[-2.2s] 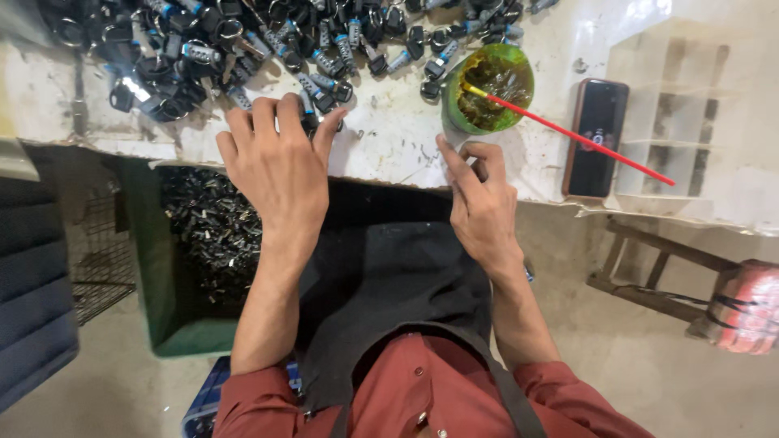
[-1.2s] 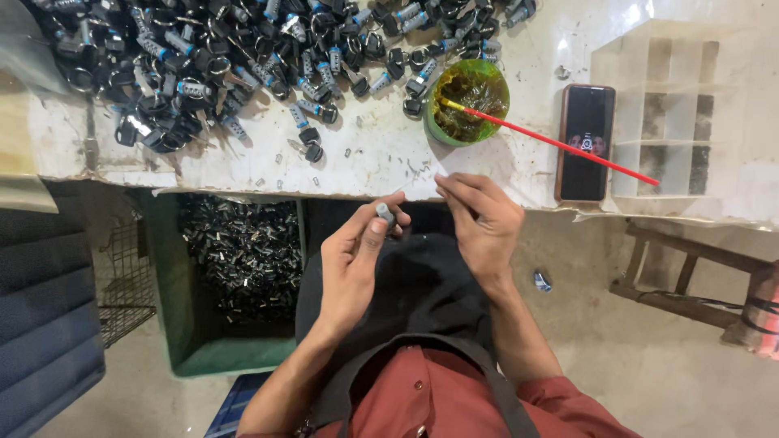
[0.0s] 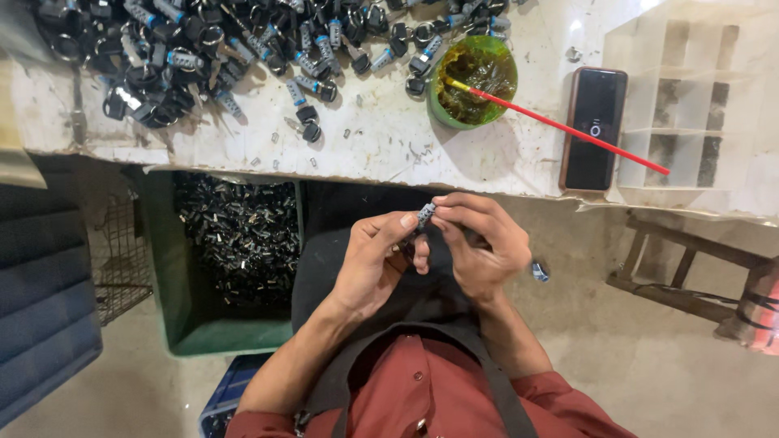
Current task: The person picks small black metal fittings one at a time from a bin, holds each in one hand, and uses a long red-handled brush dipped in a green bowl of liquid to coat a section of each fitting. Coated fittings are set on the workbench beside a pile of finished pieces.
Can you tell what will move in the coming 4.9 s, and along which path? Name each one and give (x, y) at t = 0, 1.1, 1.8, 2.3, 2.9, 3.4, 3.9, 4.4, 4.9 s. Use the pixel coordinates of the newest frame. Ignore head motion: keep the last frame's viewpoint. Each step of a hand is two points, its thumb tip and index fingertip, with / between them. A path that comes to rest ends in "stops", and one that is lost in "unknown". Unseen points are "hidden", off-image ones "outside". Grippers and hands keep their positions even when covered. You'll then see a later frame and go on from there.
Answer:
long red-handled brush: (559, 127) (559, 127) (559, 127) (578, 132) (554, 181) (552, 128) (539, 151) stops
lock cylinder with black key: (422, 219) (394, 187) (425, 211) (401, 184) (400, 186) hidden hidden hidden hidden
lock cylinder with black key: (303, 109) (303, 109) (303, 109) (303, 109) (303, 109) (303, 109) (299, 157) (388, 192) (416, 197)
left hand: (407, 218)/(428, 222) (391, 201)/(393, 171) (414, 227)/(414, 206) (400, 197)/(394, 169) (405, 203)/(390, 175) (314, 180)/(288, 154) (314, 162)/(294, 147) (390, 204)/(378, 182) (412, 211)/(407, 183)
right hand: (439, 215)/(447, 209) (424, 197)/(430, 165) (436, 220)/(443, 211) (603, 136)/(580, 130) (594, 190)/(566, 191) (562, 135)/(549, 131) (418, 200)/(426, 163) (442, 164)/(439, 151) (437, 196)/(435, 186)

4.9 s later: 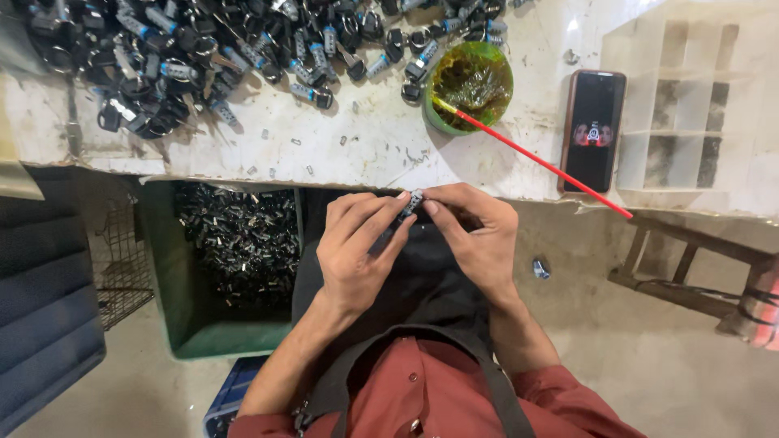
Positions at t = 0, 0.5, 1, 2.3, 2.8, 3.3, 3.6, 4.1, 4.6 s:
long red-handled brush: (533, 158) (533, 158) (533, 158) (559, 140) (554, 132) stops
lock cylinder with black key: (312, 95) (312, 95) (312, 95) (312, 95) (307, 114) (306, 184) (382, 208) (419, 224) (421, 223)
left hand: (406, 220)/(400, 193) (406, 223)/(406, 201) (402, 225)/(395, 198) (312, 203)/(287, 181) (304, 128)/(291, 111) (301, 188)/(311, 157) (387, 215)/(381, 187) (407, 227)/(422, 225) (414, 236)/(417, 224)
right hand: (432, 203)/(429, 193) (427, 208)/(425, 201) (502, 178)/(505, 175) (602, 159)/(576, 149) (422, 204)/(434, 163) (423, 206)/(431, 167) (446, 197)/(449, 188) (436, 216)/(439, 209) (432, 222)/(441, 213)

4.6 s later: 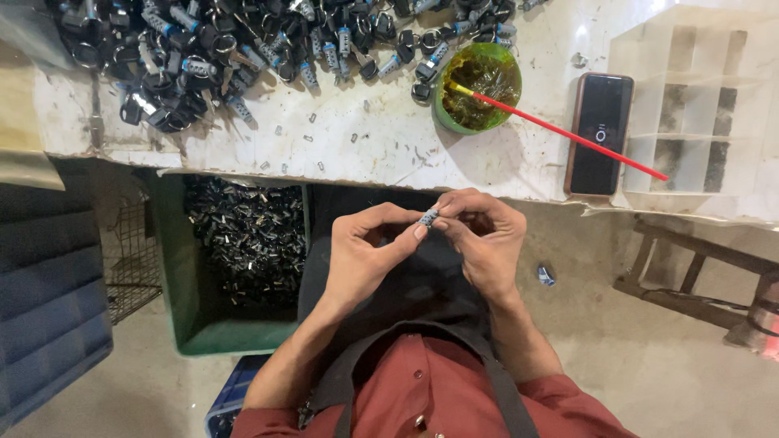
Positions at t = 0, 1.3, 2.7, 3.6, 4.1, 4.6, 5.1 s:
long red-handled brush: (560, 131) (560, 131) (516, 187) (559, 140) stops
lock cylinder with black key: (427, 219) (442, 214) (410, 183) hidden hidden hidden hidden
lock cylinder with black key: hidden hidden hidden hidden (289, 131) (419, 198) (445, 210)
left hand: (421, 232)/(424, 220) (440, 231)/(434, 200) (414, 199)/(401, 173) (323, 83)/(294, 72) (286, 128)/(286, 111) (419, 211)/(414, 177) (434, 223)/(437, 202)
right hand: (438, 219)/(447, 210) (453, 216)/(459, 211) (568, 196)/(548, 188) (494, 171)/(493, 165) (435, 200)/(442, 176) (446, 205)/(451, 194) (452, 220)/(463, 210)

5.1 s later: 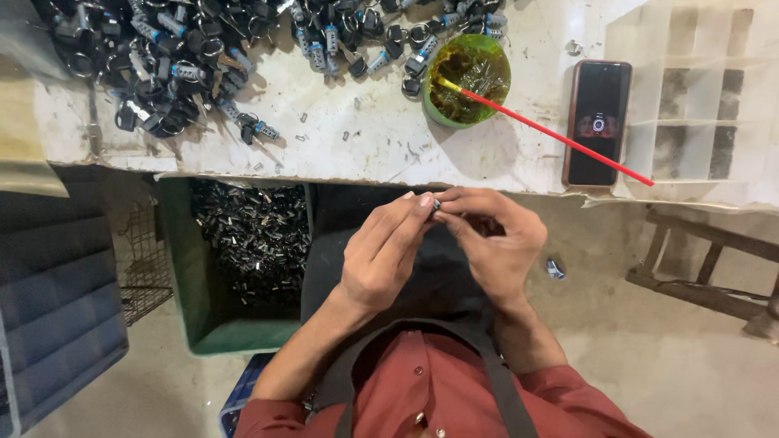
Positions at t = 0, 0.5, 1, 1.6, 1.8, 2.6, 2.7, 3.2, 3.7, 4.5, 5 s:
long red-handled brush: (547, 131) (572, 143) (552, 166) (549, 120) (549, 120) (549, 120) (549, 120) (549, 120) (549, 120) (549, 120) (545, 157)
lock cylinder with black key: (435, 206) (397, 186) (397, 182) hidden hidden hidden hidden hidden hidden hidden hidden
lock cylinder with black key: (258, 128) (258, 128) (258, 128) (258, 128) (262, 144) (393, 189) (393, 189) (396, 191) (402, 195) (424, 204) (393, 173)
left hand: (424, 218)/(424, 197) (397, 198)/(393, 168) (393, 198)/(379, 174) (268, 139)/(268, 115) (272, 153)/(267, 136) (397, 204)/(382, 181) unknown
right hand: (444, 215)/(453, 205) (608, 153)/(579, 147) (612, 179)/(576, 180) (453, 179)/(457, 153) (431, 182)/(435, 149) (441, 169)/(440, 158) (441, 169)/(440, 158) (439, 163)/(444, 156) (445, 164)/(450, 159) (453, 190)/(469, 180) (604, 163)/(575, 158)

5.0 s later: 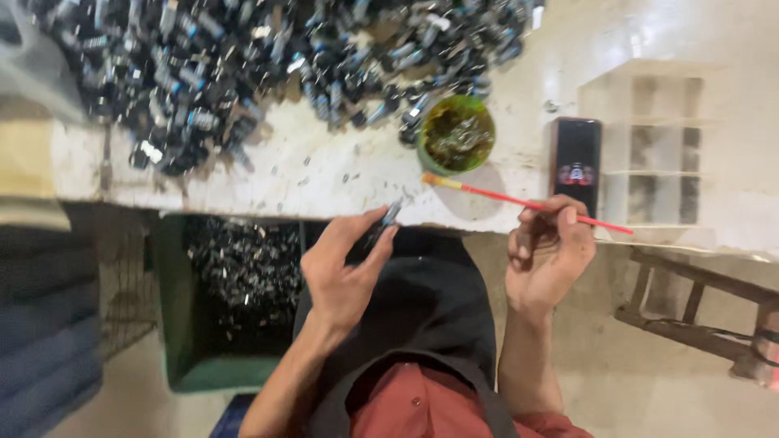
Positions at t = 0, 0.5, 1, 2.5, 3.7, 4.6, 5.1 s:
long red-handled brush: (527, 204) (569, 203) (523, 182) stops
lock cylinder with black key: (388, 218) (363, 227) hidden hidden hidden hidden hidden
lock cylinder with black key: (239, 155) hidden hidden (405, 252) hidden hidden hidden
left hand: (390, 230)/(379, 208) (359, 236)/(342, 217) (252, 161)/(228, 164) (403, 265)/(397, 237) (338, 174)/(318, 164) (408, 254)/(406, 229) (402, 259)/(420, 258)
right hand: (580, 211)/(554, 206) (611, 215)/(577, 205) (434, 230)/(442, 209) (467, 223)/(479, 216) (512, 206)/(516, 195) (435, 250)/(437, 241) (426, 258)/(434, 251)

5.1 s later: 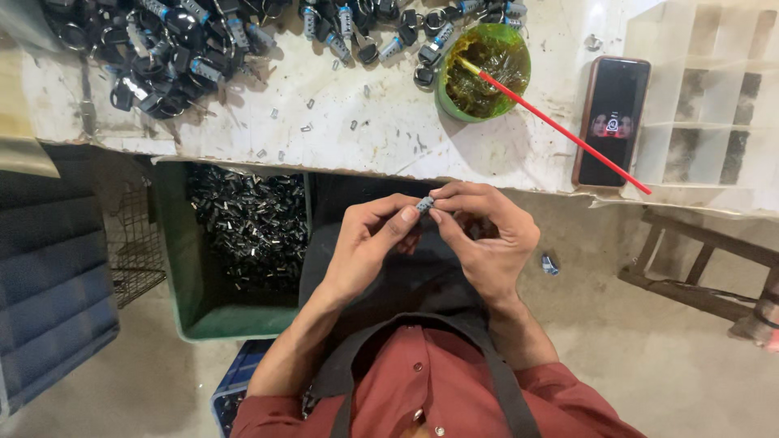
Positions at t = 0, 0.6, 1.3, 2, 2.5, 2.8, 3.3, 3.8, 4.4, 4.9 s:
long red-handled brush: (555, 127) (555, 127) (561, 126) (564, 179) (557, 124) (557, 125) (557, 125) (557, 125) (557, 125) (578, 140)
lock cylinder with black key: (424, 206) (428, 214) (416, 180) (398, 179) hidden hidden hidden hidden hidden hidden
lock cylinder with black key: hidden hidden hidden hidden hidden hidden (367, 154) (432, 211) (436, 214) (410, 185)
left hand: (412, 212)/(430, 211) (418, 219)/(429, 213) (409, 198)/(411, 163) (399, 193)/(387, 167) (284, 195)/(253, 170) (216, 71)/(206, 44) (363, 170)/(361, 139) (411, 208)/(434, 213) (424, 219)/(431, 204) (412, 199)/(402, 173)
right hand: (437, 211)/(446, 204) (437, 220)/(447, 198) (597, 149)/(575, 129) (599, 195)/(579, 190) (548, 132)/(548, 116) (471, 184)/(471, 175) (447, 190)/(448, 180) (453, 204)/(460, 198) (446, 216)/(453, 198) (607, 157)/(582, 148)

